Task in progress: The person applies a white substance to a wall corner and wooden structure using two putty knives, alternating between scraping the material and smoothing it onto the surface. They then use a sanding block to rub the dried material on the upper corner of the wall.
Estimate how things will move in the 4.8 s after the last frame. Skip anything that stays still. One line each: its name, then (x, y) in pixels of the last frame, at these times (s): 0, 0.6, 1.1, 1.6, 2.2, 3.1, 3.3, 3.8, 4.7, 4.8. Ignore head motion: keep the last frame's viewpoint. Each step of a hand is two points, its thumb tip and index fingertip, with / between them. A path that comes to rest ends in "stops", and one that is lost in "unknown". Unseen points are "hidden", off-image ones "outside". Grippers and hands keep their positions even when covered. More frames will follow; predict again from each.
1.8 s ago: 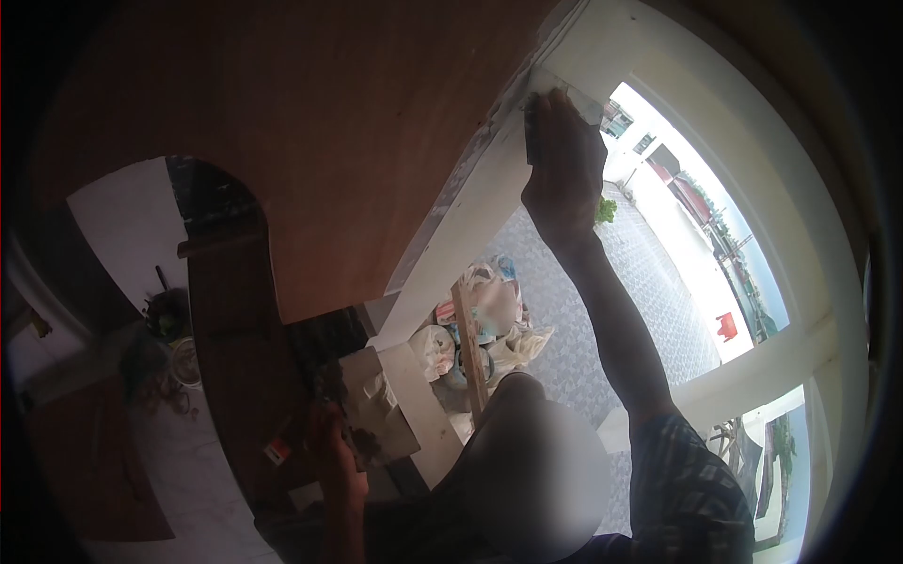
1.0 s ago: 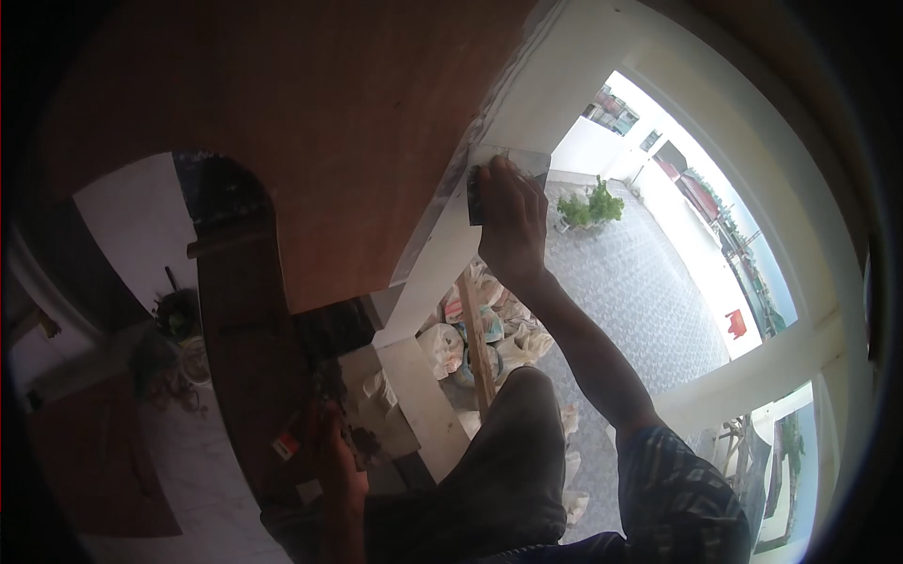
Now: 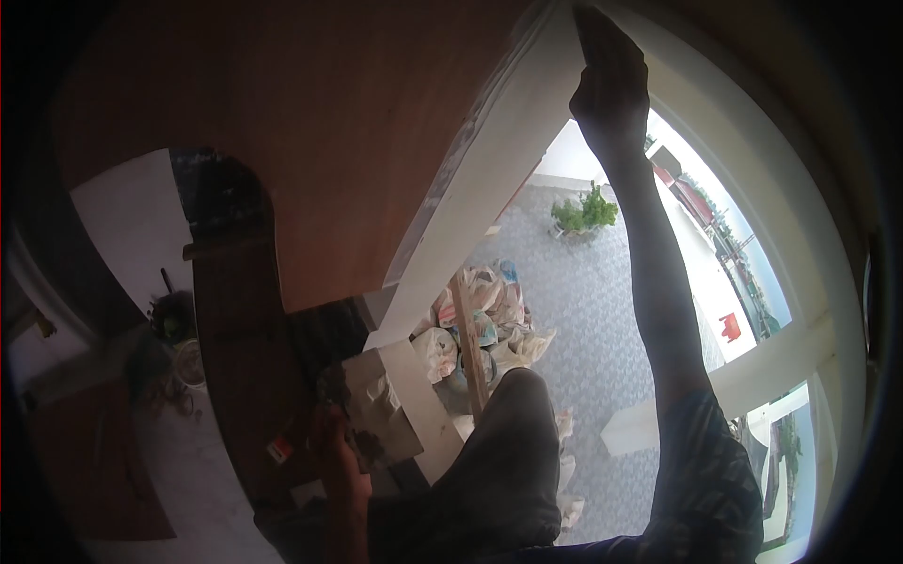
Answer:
bare-edged metal putty blade: (590, 34) (534, 115) (482, 195) (453, 244) (433, 273) (429, 346) (450, 371) (648, 30) outside (610, 2)
wide putty knife loaded with white putty: (371, 409) (364, 410) (360, 414) (356, 416) (352, 419) (360, 420) (356, 411) (387, 400) (369, 414) (368, 416)
left hand: (333, 410)/(335, 397) (328, 411)/(329, 398) (322, 415)/(322, 401) (315, 419)/(317, 407) (315, 420)/(314, 411) (324, 421)/(318, 409) (322, 410)/(320, 398) (347, 398)/(344, 382) (332, 415)/(332, 398) (332, 417)/(334, 401)
right hand: (601, 50)/(590, 11) (519, 140)/(504, 106) (473, 208)/(466, 180) (442, 260)/(435, 234) (423, 288)/(415, 266) (439, 366)/(431, 343) (465, 367)/(455, 365) (681, 95)/(655, 41) (655, 39)/outside (647, 54)/outside

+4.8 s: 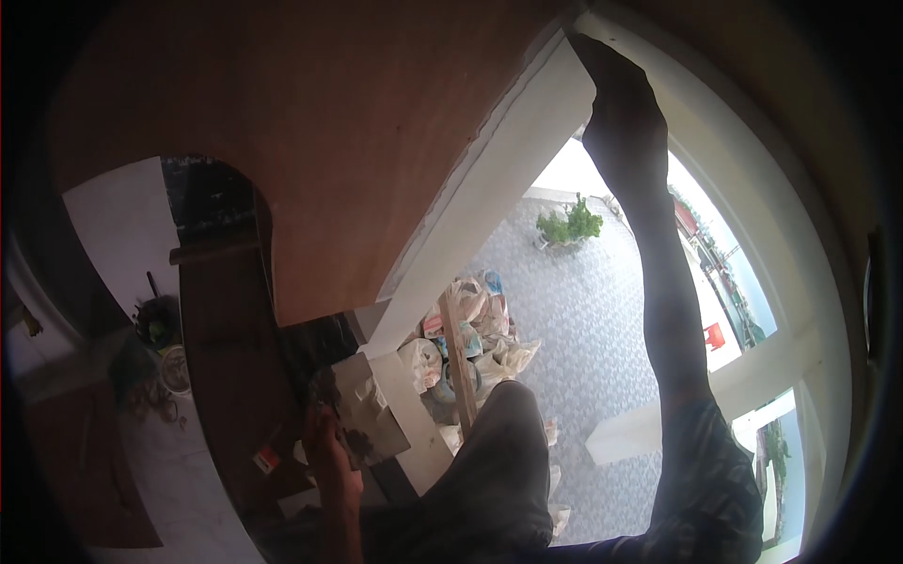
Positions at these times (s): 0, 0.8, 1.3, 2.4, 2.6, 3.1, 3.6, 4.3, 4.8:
bare-edged metal putty blade: (581, 45) (524, 118) (578, 65) (525, 124) (512, 153) (486, 204) (471, 233) (437, 282) (426, 299)
wide putty knife loaded with white putty: (360, 412) (355, 414) (355, 413) (353, 415) (352, 416) (352, 417) stops
left hand: (326, 411)/(327, 398) (321, 415)/(322, 402) (320, 414)/(319, 399) (318, 417)/(314, 400) (317, 417)/(317, 402) (316, 418)/(319, 405) (313, 421)/(314, 411) (309, 424)/(308, 411) (315, 417)/(307, 406)
right hand: (611, 90)/(571, 36) (549, 163)/(508, 119) (602, 119)/(569, 63) (537, 153)/(505, 115) (518, 174)/(491, 139) (478, 228)/(467, 194) (462, 255)/(450, 222) (425, 302)/(419, 273) (419, 319)/(407, 293)

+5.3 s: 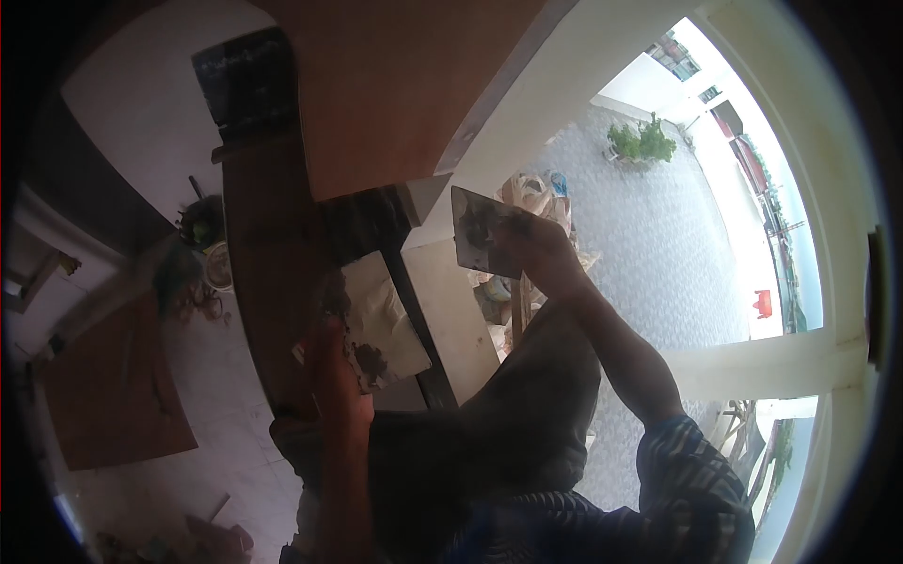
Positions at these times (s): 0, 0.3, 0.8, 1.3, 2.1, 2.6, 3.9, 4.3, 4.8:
bare-edged metal putty blade: (488, 233) (525, 233) (660, 12) outside outside (626, 7) (552, 96) (535, 123) (516, 143)
wide putty knife loaded with white putty: (372, 321) (395, 315) (396, 325) (381, 331) (377, 328) (376, 326) (369, 332) stops
left hand: (335, 321)/(337, 303) (354, 314)/(357, 298) (355, 320)/(358, 303) (343, 331)/(339, 309) (339, 330)/(343, 309) (334, 329)/(338, 311) (329, 331)/(334, 316) (331, 333)/(333, 317) (326, 335)/(327, 320)
right hand: (499, 233)/(489, 224) (543, 227)/(532, 209) (675, 61)/(655, 7) (677, 16)/outside outside (605, 20)/outside (537, 112)/(532, 75) (520, 135)/(515, 105) (500, 156)/(496, 128)

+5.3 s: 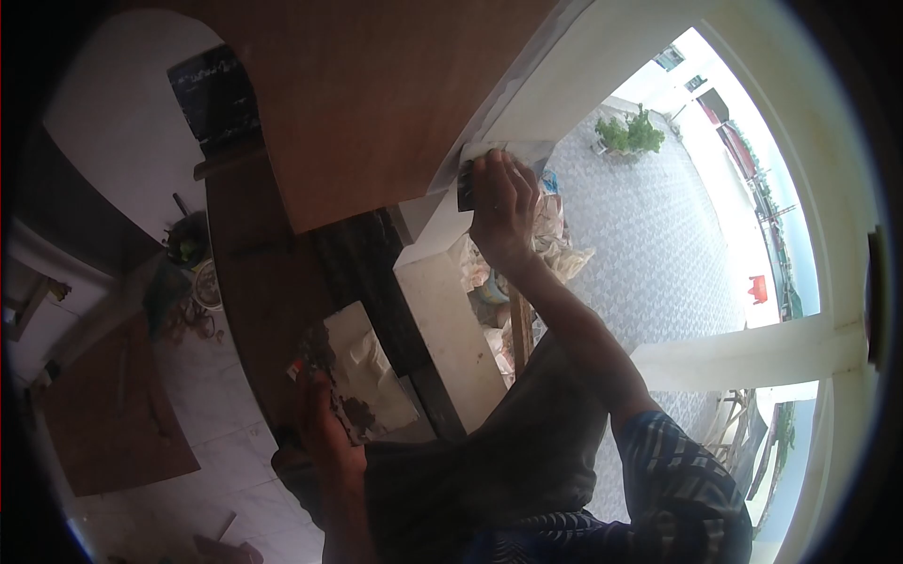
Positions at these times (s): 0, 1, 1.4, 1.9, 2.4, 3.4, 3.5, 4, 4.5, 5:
bare-edged metal putty blade: (501, 173) (477, 201) (463, 231) (492, 310) (473, 366) hidden hidden hidden hidden hidden
wide putty knife loaded with white putty: (358, 372) (360, 372) (360, 373) (375, 351) (392, 354) (378, 399) (377, 396) (380, 383) (384, 382) (385, 389)
left hand: (316, 377)/(316, 358) (317, 374)/(318, 355) (315, 377)/(319, 358) (335, 358)/(340, 338) (347, 347)/(356, 322) (328, 408)/(325, 376) (326, 408)/(324, 377) (331, 398)/(330, 367) (334, 395)/(336, 364) (335, 404)/(336, 373)
right hand: (484, 190)/(480, 162) (461, 222)/(457, 194) (460, 257)/(453, 229) (514, 323)/(497, 307) (498, 400)/(471, 386) unknown

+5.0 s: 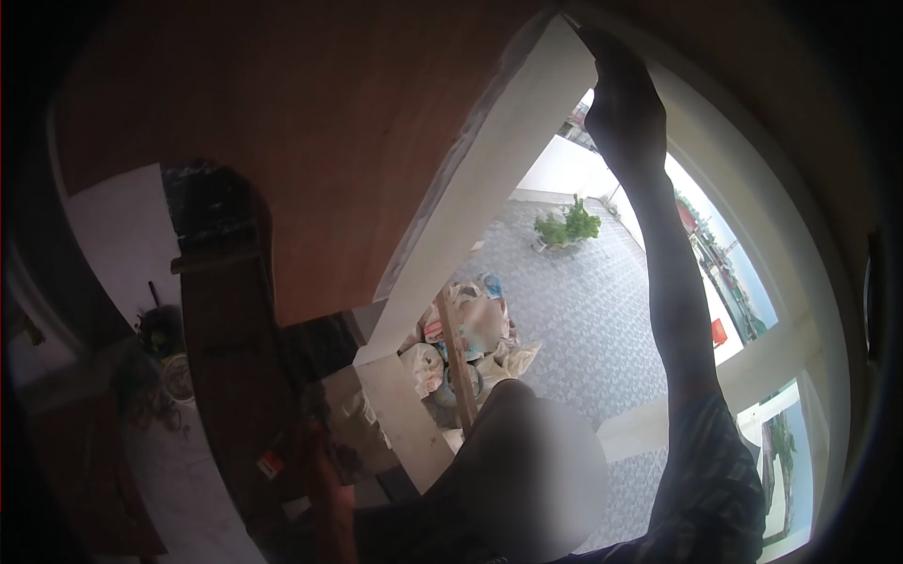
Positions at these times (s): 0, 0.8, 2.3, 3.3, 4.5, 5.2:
bare-edged metal putty blade: (587, 38) (573, 65) (518, 159) (518, 161) (506, 174) (470, 227)
right hand: (609, 78)/(584, 33) (588, 100)/(558, 55) (530, 176)/(494, 147) (530, 182)/(495, 153) (519, 198)/(485, 169) (471, 248)/(455, 222)

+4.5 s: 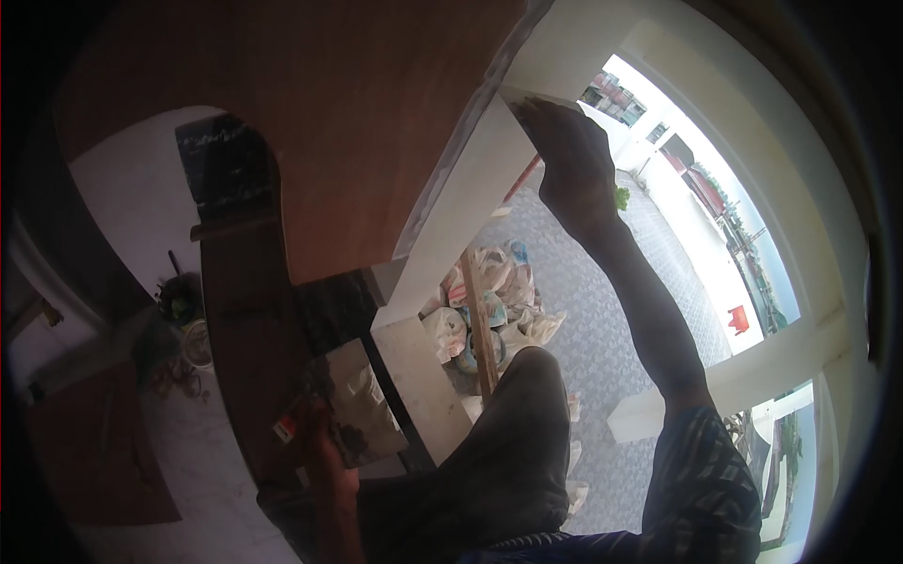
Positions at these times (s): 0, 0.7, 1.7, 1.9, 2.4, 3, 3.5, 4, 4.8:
bare-edged metal putty blade: (540, 117) (500, 176) (465, 362) (476, 360) (509, 248) (588, 49) (533, 107) (490, 177) (453, 236)
wide putty knife loaded with white putty: (356, 402) (359, 400) (413, 356) (409, 363) (358, 380) (365, 390) (363, 391) stops
left hand: (315, 407)/(321, 392) (317, 402)/(321, 387) (383, 354)/(395, 347) (370, 361)/(382, 353) (322, 382)/(325, 369) (331, 389)/(341, 376) (329, 390)/(339, 378) (324, 393)/(332, 380) (326, 388)/(330, 378)
right hand: (554, 145)/(517, 109) (501, 199)/(484, 168) (475, 399)/(454, 378) (486, 394)/(463, 372) (525, 272)/(517, 245) (577, 72)/(568, 32) (525, 124)/(516, 91) (480, 196)/(473, 164) (442, 253)/(435, 229)

